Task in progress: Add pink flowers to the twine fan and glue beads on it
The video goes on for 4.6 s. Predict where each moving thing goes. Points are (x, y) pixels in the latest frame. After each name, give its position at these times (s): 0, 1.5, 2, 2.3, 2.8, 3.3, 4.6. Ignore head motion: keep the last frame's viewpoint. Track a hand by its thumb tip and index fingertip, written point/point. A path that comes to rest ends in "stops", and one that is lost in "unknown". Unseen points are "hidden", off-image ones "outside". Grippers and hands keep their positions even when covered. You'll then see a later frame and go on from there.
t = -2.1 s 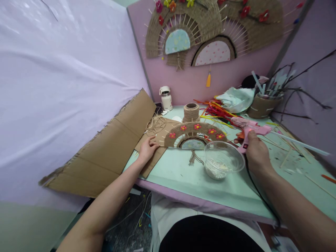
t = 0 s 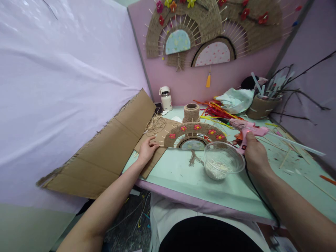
left hand: (159, 145)/(156, 137) (159, 145)/(156, 137) (159, 145)/(156, 137) (159, 145)/(157, 137) (159, 145)/(156, 137) (158, 145)/(156, 137) (166, 142)/(167, 137)

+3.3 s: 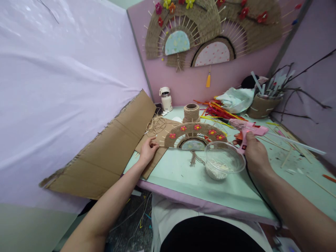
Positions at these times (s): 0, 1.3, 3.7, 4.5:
left hand: (159, 145)/(157, 137) (167, 142)/(167, 137) unknown

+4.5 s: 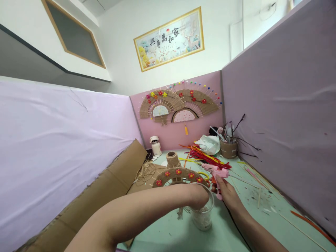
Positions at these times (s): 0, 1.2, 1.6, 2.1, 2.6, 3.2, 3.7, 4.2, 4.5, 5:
pink hot glue gun: (217, 173) (206, 233) (187, 236) (191, 235) (188, 236) (187, 236) (189, 239) stops
small white pearl bead: hidden (146, 201) (150, 206) (153, 207) (153, 207) (154, 210) stops
left hand: (197, 207)/(199, 208) (145, 203)/(147, 204) (147, 205)/(151, 206) (153, 207)/(154, 204) (152, 208)/(154, 207) (153, 210)/(154, 208) (153, 210)/(157, 212) stops
right hand: (215, 174)/(213, 183) (195, 247)/(178, 225) outside/(173, 226) outside/(182, 239) outside/(182, 243) outside/(182, 244) outside/(178, 229) outside/(176, 226) outside/(176, 225) outside/(176, 232)

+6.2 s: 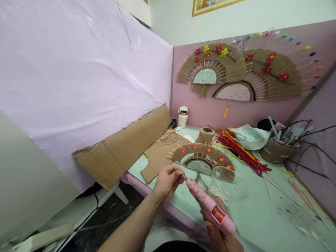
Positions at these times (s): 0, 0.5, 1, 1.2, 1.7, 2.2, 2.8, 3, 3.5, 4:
pink hot glue gun: (211, 208) (241, 222) (280, 172) (266, 166) (261, 164) (260, 161) (259, 159) stops
small white pearl bead: (181, 172) (169, 160) (169, 146) (170, 147) stops
left hand: (181, 170)/(182, 174) (169, 157)/(169, 161) (171, 144)/(169, 147) (172, 146)/(170, 149) stops
right hand: (205, 218)/(199, 196) (239, 236)/(214, 193) (275, 172)/(259, 176) (264, 166)/(251, 170) (261, 165)/(248, 168) unknown

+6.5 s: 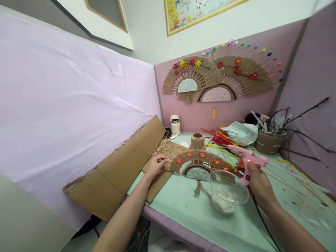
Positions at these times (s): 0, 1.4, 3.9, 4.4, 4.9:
left hand: (168, 159)/(168, 160) (160, 155)/(162, 154) unknown

